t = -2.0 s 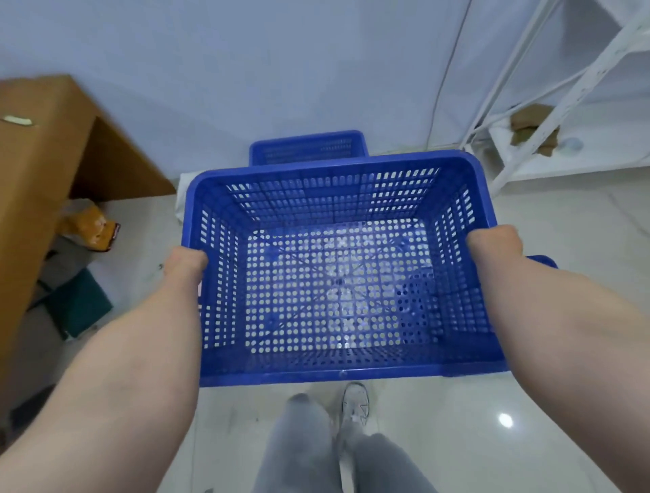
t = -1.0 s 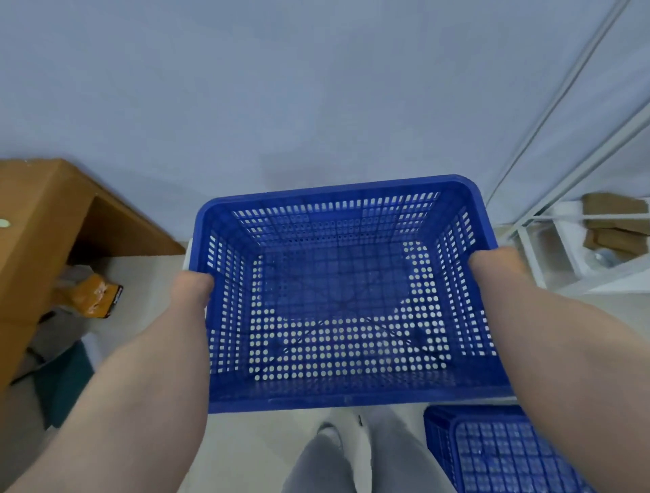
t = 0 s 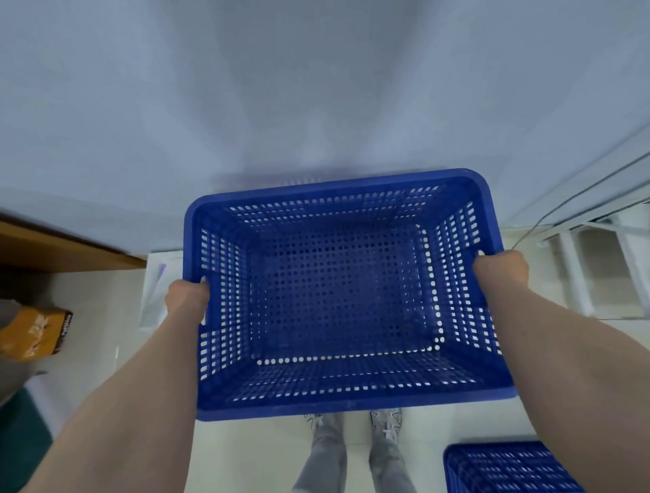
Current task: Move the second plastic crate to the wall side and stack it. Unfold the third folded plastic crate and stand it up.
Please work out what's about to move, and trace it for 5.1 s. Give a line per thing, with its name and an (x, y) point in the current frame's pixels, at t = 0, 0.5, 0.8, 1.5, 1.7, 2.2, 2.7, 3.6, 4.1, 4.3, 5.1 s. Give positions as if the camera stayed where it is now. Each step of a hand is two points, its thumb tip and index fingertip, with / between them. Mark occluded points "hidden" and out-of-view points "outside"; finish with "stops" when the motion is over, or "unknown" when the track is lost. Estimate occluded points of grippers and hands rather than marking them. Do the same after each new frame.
blue perforated plastic crate: (343, 295) (341, 285) (340, 282) (340, 280) (339, 279) (334, 272) (435, 345) stops
left hand: (208, 280)/(197, 289) (214, 266)/(206, 275) (213, 261)/(205, 266) (210, 264)/(203, 265) (210, 264)/(202, 265) (235, 266)/(219, 254) (304, 324)/(284, 299) outside outside outside outside/(575, 477)
right hand: (481, 259)/(490, 265) (456, 241)/(465, 249) (454, 239)/(462, 245) (453, 245)/(460, 250) (455, 248)/(462, 251) (442, 253)/(465, 229) (457, 339)/(474, 301) outside outside outside outside

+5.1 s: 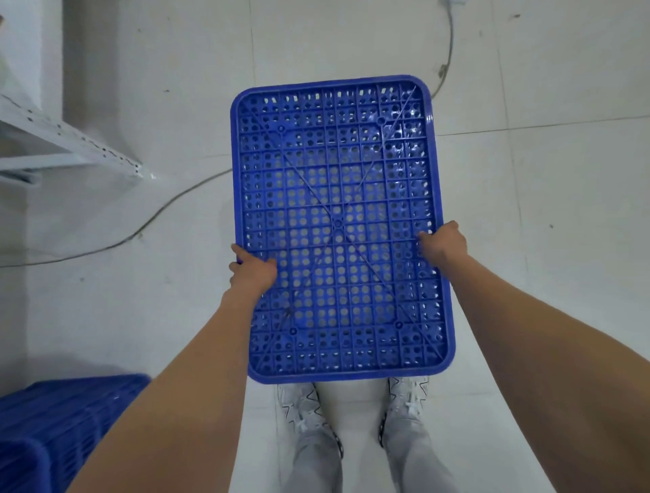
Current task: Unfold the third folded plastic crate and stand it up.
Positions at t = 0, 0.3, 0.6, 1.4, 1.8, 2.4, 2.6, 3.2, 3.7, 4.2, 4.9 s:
blue perforated plastic crate: (340, 227) (340, 229) (338, 230) (368, 214) (323, 223) (313, 225) (321, 224) (391, 207) (371, 223) (358, 229) (357, 244)
left hand: (268, 262)/(234, 245) (269, 259)/(228, 246) (268, 260)/(230, 246) (341, 184)/(324, 200) (250, 196)/(236, 214) (246, 233)/(201, 218) (261, 207)/(217, 192) (309, 223)/(317, 228) (272, 237)/(275, 237) (322, 215)/(305, 202) (332, 184)/(312, 167)
right hand: (423, 233)/(446, 232) (429, 230)/(438, 238) (435, 228)/(443, 243) (376, 203)/(398, 216) (387, 203)/(405, 185) (374, 212)/(375, 235) (380, 207)/(393, 239) (341, 245)/(348, 248) (332, 287)/(332, 281) (441, 295)/(480, 309) unknown

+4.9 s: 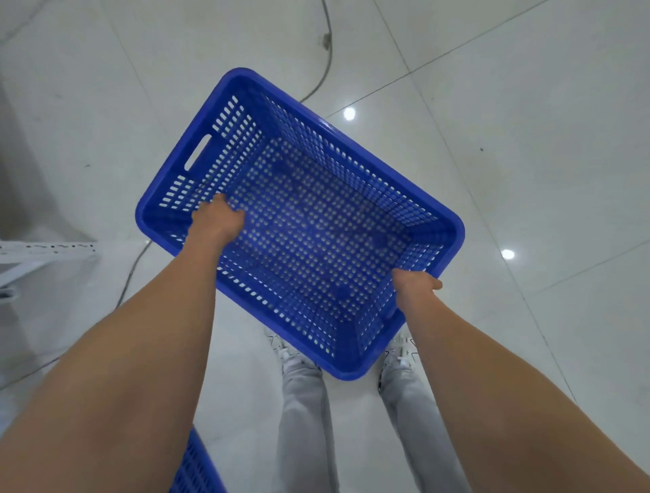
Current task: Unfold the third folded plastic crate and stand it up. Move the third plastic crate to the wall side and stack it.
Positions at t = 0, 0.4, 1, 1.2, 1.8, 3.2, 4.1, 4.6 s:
blue perforated plastic crate: (301, 229) (304, 227) (285, 221) (282, 226) (291, 236) (208, 271) outside hidden
left hand: (242, 209)/(222, 199) (195, 173)/(166, 150) (179, 205)/(140, 187) (178, 234)/(136, 227) (199, 284)/(160, 288) (156, 399)/(160, 407) outside unknown

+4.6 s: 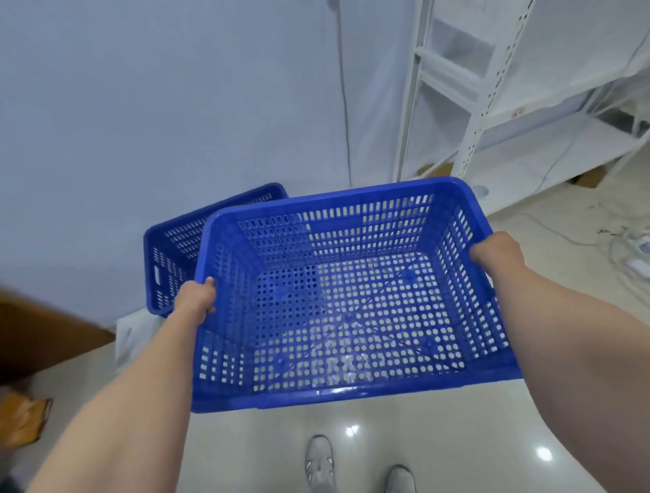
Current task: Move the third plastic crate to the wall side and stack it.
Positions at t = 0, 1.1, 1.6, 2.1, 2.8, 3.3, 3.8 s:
blue perforated plastic crate: (350, 300) (203, 245) (207, 211) (201, 194) stops
left hand: (208, 279)/(202, 297) (52, 249)/(51, 269) (66, 221)/(67, 240) (77, 207)/(76, 224) (92, 204)/(88, 219) (98, 207)/(95, 223) (95, 206)/(92, 215)
right hand: (474, 254)/(482, 253) (312, 176)/(320, 173) (296, 143)/(302, 141) (278, 134)/(283, 133) (268, 137)/(272, 137) (270, 140)/(273, 139) (272, 139)/(278, 142)

